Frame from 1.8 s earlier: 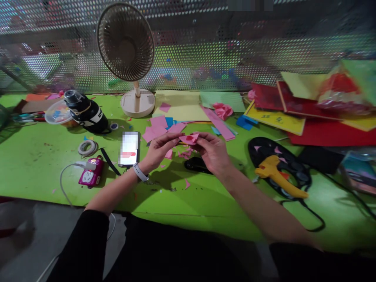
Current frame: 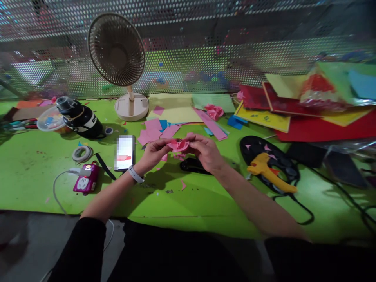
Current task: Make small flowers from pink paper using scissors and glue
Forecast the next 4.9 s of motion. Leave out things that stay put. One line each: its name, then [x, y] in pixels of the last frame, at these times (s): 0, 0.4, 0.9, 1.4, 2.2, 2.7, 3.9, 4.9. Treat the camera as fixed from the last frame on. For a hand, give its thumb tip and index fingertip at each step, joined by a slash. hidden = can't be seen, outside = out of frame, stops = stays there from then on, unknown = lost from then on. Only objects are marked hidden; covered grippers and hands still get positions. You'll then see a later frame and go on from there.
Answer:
pink paper flower: [179, 146] [179, 146] [177, 147] [179, 149] [178, 147] [177, 147] [190, 125] [177, 153]
small pink paper square: [164, 157] [164, 157] [164, 157] [164, 157] [164, 157] [164, 157] [164, 157] [164, 149]
left hand: [174, 148]/[177, 142] [169, 147]/[179, 139] [170, 148]/[177, 143] [171, 149]/[177, 144] [174, 163]/[180, 143] [174, 151]/[179, 140] [166, 140]/[167, 138] [165, 151]/[164, 144]
right hand: [186, 145]/[183, 142] [184, 147]/[178, 142] [181, 147]/[179, 147] [183, 148]/[178, 146] [179, 159]/[172, 146] [182, 152]/[174, 151] [196, 133]/[193, 132] [205, 159]/[206, 155]

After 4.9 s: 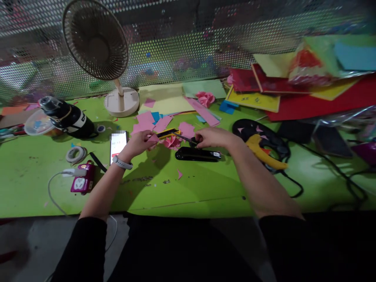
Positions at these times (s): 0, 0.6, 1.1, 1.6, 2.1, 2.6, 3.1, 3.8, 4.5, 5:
black scissors: [193, 140] [192, 126] [173, 142] [175, 142] [175, 142] [175, 143] [174, 143] [174, 144] [170, 151] [170, 155]
small pink paper square: [153, 140] [150, 126] [140, 119] [143, 121] [145, 122] [143, 123] [143, 122] [146, 124] [148, 139] [151, 141]
left hand: [158, 144]/[157, 137] [157, 127]/[153, 132] [155, 126]/[148, 130] [158, 127]/[151, 132] [158, 129]/[150, 132] [157, 129]/[150, 132] [155, 128]/[149, 132] [158, 131]/[151, 134] [138, 122]/[156, 122] [147, 127]/[156, 128]
right hand: [198, 147]/[199, 143] [193, 133]/[195, 131] [171, 153]/[175, 146] [170, 153]/[176, 147] [171, 152]/[176, 147] [170, 153]/[176, 148] [169, 151]/[176, 148] [171, 151]/[176, 149] [165, 156]/[174, 156] [164, 160]/[174, 158]

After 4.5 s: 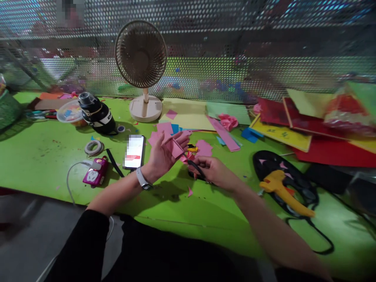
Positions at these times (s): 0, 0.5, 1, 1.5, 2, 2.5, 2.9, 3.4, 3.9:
black scissors: [194, 165] [192, 169] [208, 152] [210, 154] [209, 157] [211, 154] stops
small pink paper square: [176, 149] [175, 151] [167, 158] [167, 159] [166, 158] [169, 167] [173, 170] [176, 177] [176, 177]
narrow pink paper strip: [178, 145] hidden hidden hidden hidden [174, 172] [178, 168] [184, 160] [188, 158]
left hand: [165, 130]/[181, 133] [170, 136]/[179, 139] [168, 147]/[174, 147] [168, 150]/[171, 147] [165, 151]/[169, 146] [172, 158]/[173, 149] [176, 161]/[178, 150] [176, 160]/[178, 153] [179, 161]/[180, 153]
right hand: [186, 169]/[192, 170] [183, 172]/[190, 173] [202, 156]/[205, 159] [210, 156]/[216, 156] [211, 155]/[213, 154] [179, 175]/[180, 177] [176, 173]/[179, 172] [187, 165]/[182, 161] [189, 161]/[189, 163]

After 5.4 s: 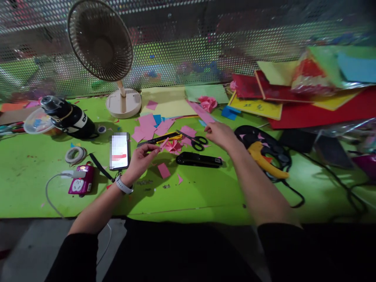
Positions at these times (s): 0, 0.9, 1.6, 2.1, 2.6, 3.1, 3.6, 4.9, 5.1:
narrow pink paper strip: hidden hidden hidden hidden [205, 121] [191, 131] [202, 118] [181, 139] [181, 140]
thin wooden stick: hidden [206, 114] [210, 112] [209, 113] [206, 110] [188, 127] [180, 131] stops
left hand: [160, 151]/[160, 150] [199, 119]/[200, 119] [205, 115]/[205, 117] [205, 116]/[205, 118] [201, 115]/[200, 117] [182, 135]/[182, 136] [175, 138]/[175, 139] [179, 144]/[180, 138] [178, 144]/[179, 139]
right hand: [208, 135]/[204, 133] [209, 132]/[205, 131] [210, 132]/[205, 131] [205, 132]/[204, 128] [206, 127]/[205, 125] [191, 131]/[187, 131] [204, 126]/[197, 115] [181, 142]/[181, 144] [180, 143]/[180, 145]

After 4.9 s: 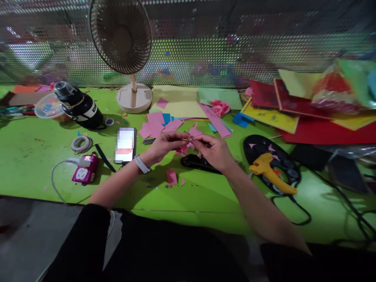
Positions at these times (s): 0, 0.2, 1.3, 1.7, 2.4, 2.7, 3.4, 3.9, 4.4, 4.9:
narrow pink paper strip: [190, 139] [190, 141] [189, 141] [190, 139] [194, 141] [198, 142] [194, 139] [189, 142] stops
left hand: [189, 144]/[189, 138] [187, 145]/[188, 139] [188, 143]/[185, 141] [189, 142]/[187, 140] [190, 145]/[189, 143] [190, 147]/[189, 144] [190, 144]/[184, 143] [190, 145]/[184, 146] [188, 145]/[186, 143] [188, 144]/[186, 142]
right hand: [190, 142]/[189, 144] [190, 143]/[188, 146] [186, 146]/[184, 145] [186, 146]/[185, 145] [187, 148]/[186, 147] [187, 149]/[184, 149] [185, 148]/[186, 145] [183, 150]/[183, 148] [186, 148]/[185, 148] [188, 145]/[187, 145]

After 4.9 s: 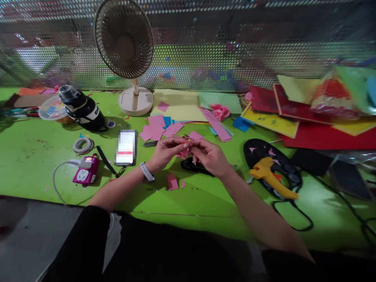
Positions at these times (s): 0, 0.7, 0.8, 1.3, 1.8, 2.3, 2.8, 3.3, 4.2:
narrow pink paper strip: [190, 145] [188, 145] [188, 145] [189, 143] [194, 147] [187, 169] [194, 142] [193, 141] [189, 142]
thin wooden stick: hidden hidden hidden hidden hidden hidden [196, 129] [188, 132] [188, 134]
left hand: [188, 147]/[186, 145] [188, 147]/[183, 146] [188, 147]/[184, 146] [185, 142]/[181, 141] [186, 163]/[181, 159] [183, 167]/[182, 162] [192, 150]/[193, 148] [185, 141]/[185, 142] [186, 146]/[185, 143]
right hand: [189, 148]/[187, 148] [187, 149]/[184, 150] [187, 150]/[185, 150] [189, 148]/[185, 148] [204, 151]/[200, 154] [191, 175]/[187, 177] [197, 139]/[195, 137] [197, 139]/[196, 136] [191, 145]/[187, 144]

